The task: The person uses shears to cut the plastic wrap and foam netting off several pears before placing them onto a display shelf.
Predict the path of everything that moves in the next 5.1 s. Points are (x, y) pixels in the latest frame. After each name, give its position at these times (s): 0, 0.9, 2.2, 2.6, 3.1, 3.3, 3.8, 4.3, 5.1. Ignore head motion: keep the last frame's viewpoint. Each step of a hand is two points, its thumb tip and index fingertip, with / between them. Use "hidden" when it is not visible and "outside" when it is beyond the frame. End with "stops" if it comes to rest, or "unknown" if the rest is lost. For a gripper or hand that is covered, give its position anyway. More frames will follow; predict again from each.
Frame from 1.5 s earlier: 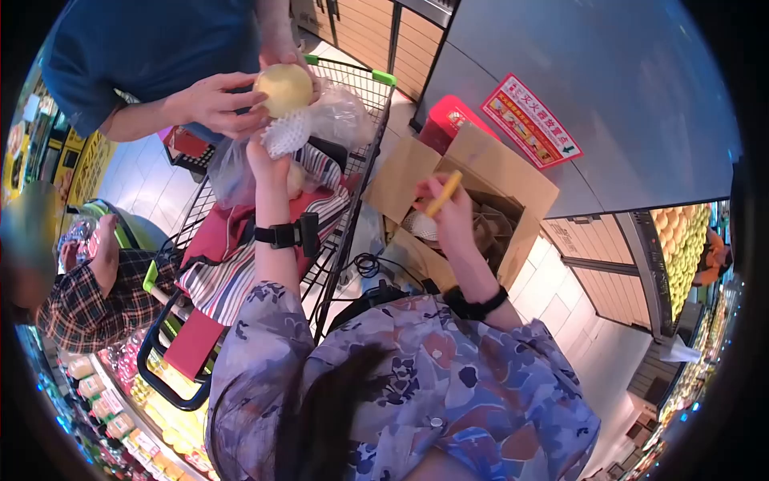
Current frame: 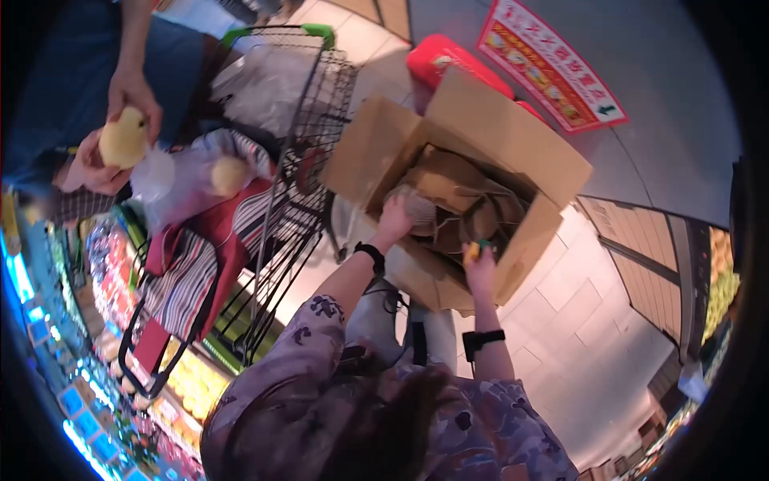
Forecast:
yellow and green shears: (478, 249) (530, 295) (555, 302) (538, 275) (542, 276) (542, 275) (583, 304) (498, 230) (504, 247)
large yellow pear: hidden hidden hidden hidden hidden hidden (428, 184) (428, 184) (410, 192)
flat cardboard sheet: (442, 174) (442, 174) (442, 174) (442, 174) (433, 192) (449, 192) (517, 241) (504, 242) (507, 239)
cardboard divider grid: (469, 220) (469, 220) (474, 223) (506, 217) (476, 226) (487, 232) hidden hidden hidden
white foam net: (416, 208) (357, 233) (435, 222) (503, 220) (417, 356) stops
white foam net: hidden hidden hidden (522, 232) (546, 223) stops
open cardboard box: (454, 198) (455, 207) (477, 209) (473, 205) (468, 200) (469, 202) (477, 213) stops
left hand: (412, 216)/(403, 193) (403, 237)/(401, 222) (428, 220)/(419, 206) (491, 229)/(491, 216) (423, 192)/(399, 178) (435, 198)/(431, 191) (539, 295)/(545, 266) (504, 293)/(515, 274) (419, 193)/(392, 189)
right hand: (465, 247)/(478, 246) (525, 291)/(531, 294) (544, 295)/(545, 293) (531, 275)/(540, 273) (532, 275)/(540, 273) (534, 274)/(538, 273) (581, 299)/(575, 297) (494, 241)/(504, 231) (503, 256)/(511, 245)

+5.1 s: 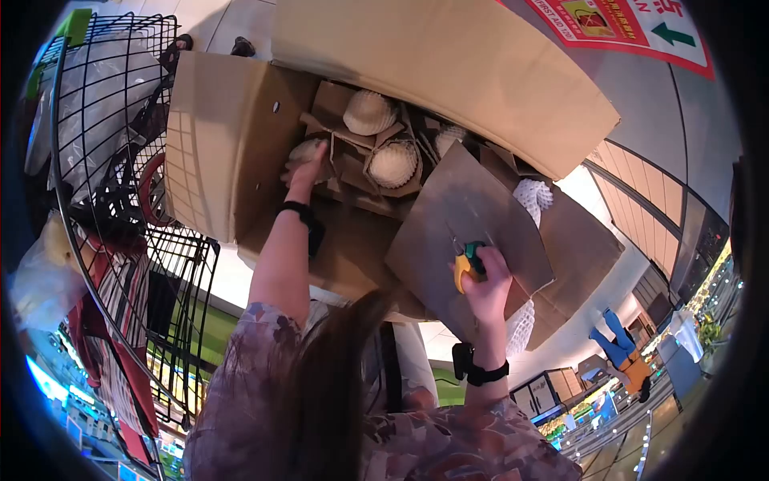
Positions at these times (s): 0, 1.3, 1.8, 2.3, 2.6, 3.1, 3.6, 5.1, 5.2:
yellow and green shears: (464, 256) (401, 322) hidden hidden hidden hidden hidden hidden hidden
large yellow pear: (308, 159) (228, 302) hidden hidden hidden hidden hidden hidden hidden
flat cardboard sheet: (469, 234) (327, 222) stops
left hand: (324, 154)/(287, 155) (189, 283)/(231, 241) unknown
right hand: (462, 272)/(476, 253) (349, 352)/(377, 316) unknown

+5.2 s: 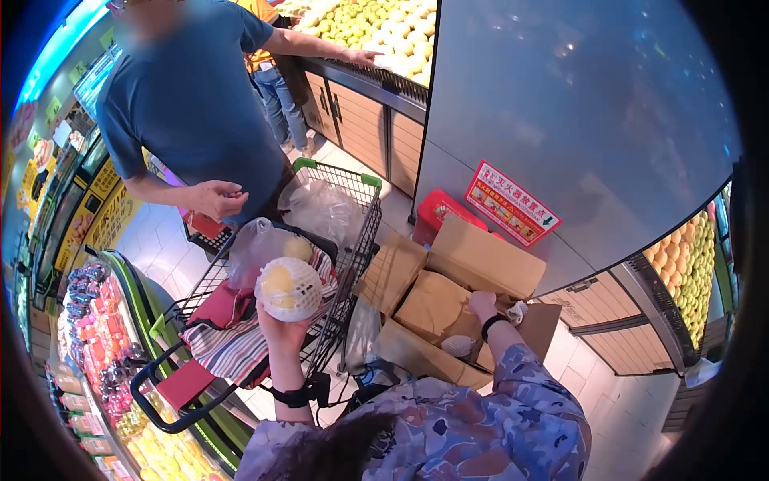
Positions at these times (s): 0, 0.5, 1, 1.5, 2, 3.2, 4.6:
yellow and green shears: hidden (456, 311) (446, 323) (458, 316) (457, 309) (442, 284) (463, 329)
large yellow pear: (288, 289) (313, 284) (319, 299) (329, 295) (313, 282) (372, 281) (253, 256)
left hand: (259, 288)/(286, 269) (277, 280)/(309, 261) (285, 291)/(311, 269) (296, 286)/(319, 263) (288, 279)/(311, 259) (350, 274)/(369, 262) (235, 255)/(260, 230)
right hand: (472, 303)/(475, 302) (450, 320)/(456, 323) (438, 332)/(443, 334) (450, 321)/(453, 322) (449, 310)/(450, 313) (431, 295)/(426, 284) (450, 335)/(447, 325)

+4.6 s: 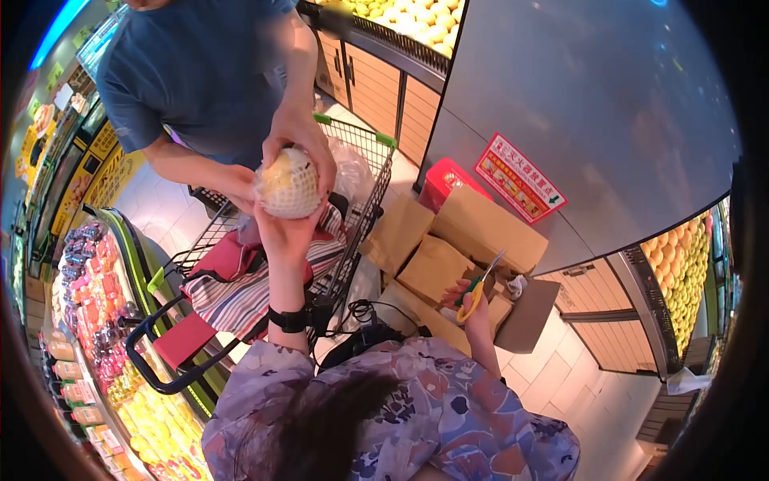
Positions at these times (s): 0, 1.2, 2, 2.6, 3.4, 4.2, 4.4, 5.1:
yellow and green shears: (477, 287) (475, 314) (502, 304) (496, 298) (515, 271) (487, 296) (533, 304) (505, 355)
large yellow pear: (288, 184) hidden hidden hidden (310, 133) stops
large yellow pear: hidden hidden (450, 255) (454, 247) (484, 267) (475, 362) (473, 316) (486, 323)
flat cardboard sheet: (437, 272) (448, 279) (478, 299) (473, 298) (452, 269) stops
clear plastic wrap with foam net: hidden hidden (450, 255) (454, 247) (477, 264) (470, 360) (467, 319) (480, 319)
left hand: (258, 192)/(286, 169) (427, 264)/(415, 252) (451, 262)/(441, 245) (456, 253)/(447, 236) (473, 293)/(475, 237) (453, 371)/(493, 323) (456, 322)/(478, 281) (478, 338)/(488, 286)
right hand: (464, 291)/(461, 282) (464, 312)/(466, 317) (496, 301)/(501, 300) (487, 295)/(495, 294) (500, 274)/(509, 260) (473, 299)/(471, 300) (513, 305)/(506, 309) (490, 369)/(516, 367)

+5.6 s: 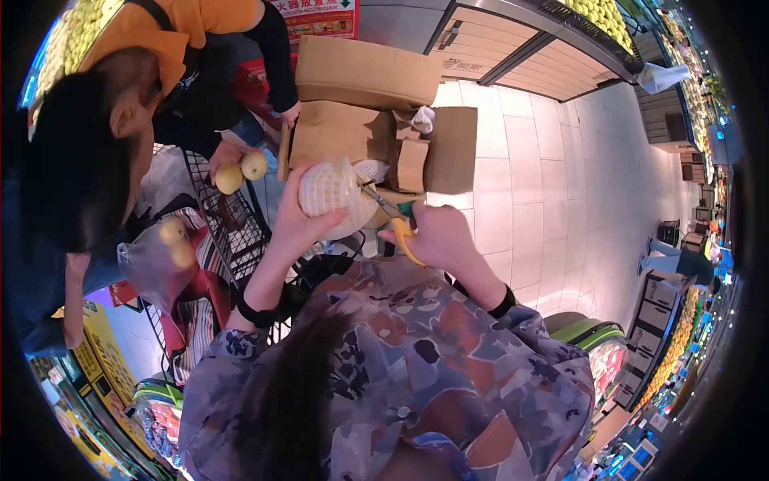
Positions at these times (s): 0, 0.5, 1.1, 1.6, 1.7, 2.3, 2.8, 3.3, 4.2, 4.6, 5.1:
yellow and green shears: (394, 215) (438, 162) (408, 149) (405, 124) (411, 115) (394, 121) (289, 166) (308, 130) (289, 113) (313, 96) (346, 77)
large yellow pear: (338, 198) (405, 143) (364, 149) (375, 142) (381, 133) (338, 164) (220, 203) (179, 188) (254, 158) (282, 136) (297, 101)
clear plastic wrap with foam net: (330, 198) (383, 163) (355, 166) (358, 169) (360, 164) (331, 175) (263, 217) (242, 193) (263, 199) (261, 154) (271, 99)
left hand: (344, 217)/(320, 166) (412, 156)/(384, 129) (372, 141)/(350, 138) (372, 143)/(349, 128) (386, 151)/(350, 118) (339, 181)/(304, 145) (174, 222)/(208, 183) (159, 200)/(190, 161) (206, 162)/(210, 160) (244, 133)/(239, 118) (299, 111)/(284, 68)
right hand: (385, 236)/(421, 225) (432, 169)/(454, 180) (411, 150)/(424, 159) (398, 128)/(388, 141) (401, 128)/(387, 128) (361, 136)/(357, 126) (264, 181)/(269, 173) (267, 171)/(265, 145) (276, 116)/(251, 133) (318, 89)/(272, 109) (333, 74)/(305, 79)

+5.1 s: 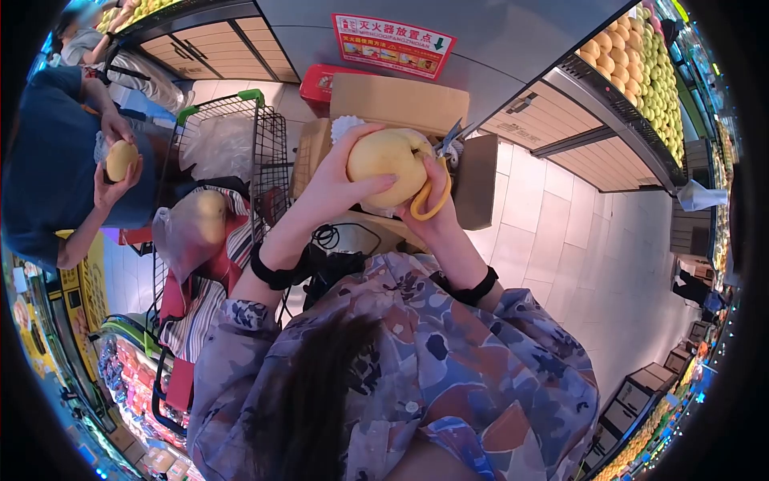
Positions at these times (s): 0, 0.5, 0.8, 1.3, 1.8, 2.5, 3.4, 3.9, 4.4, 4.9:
yellow and green shears: (439, 159) (444, 145) (440, 146) (423, 164) (405, 172) (414, 158) (410, 123) outside (445, 93) (549, 123)
large yellow pear: (388, 167) (394, 154) (396, 154) (389, 171) (360, 180) (341, 186) (237, 120) (171, 5) outside (190, 15)
clear plastic wrap with foam net: (351, 132) (358, 121) (351, 123) (349, 165) (392, 195) (377, 189) stops
left hand: (390, 184)/(385, 129) (391, 154)/(392, 115) (388, 151)/(383, 120) (394, 197)/(375, 148) (344, 175)/(361, 173) (323, 181)/(340, 179) (204, 137)/(234, 107) (153, 8)/(167, 8) outside (175, 18)/(192, 10)
right hand: (430, 154)/(399, 142) (429, 141)/(404, 130) (426, 141)/(400, 134) (405, 163)/(394, 162) (397, 175)/(402, 175) (403, 157)/(414, 156) (395, 130)/(408, 128) outside (437, 96)/(441, 97) (536, 126)/(553, 122)

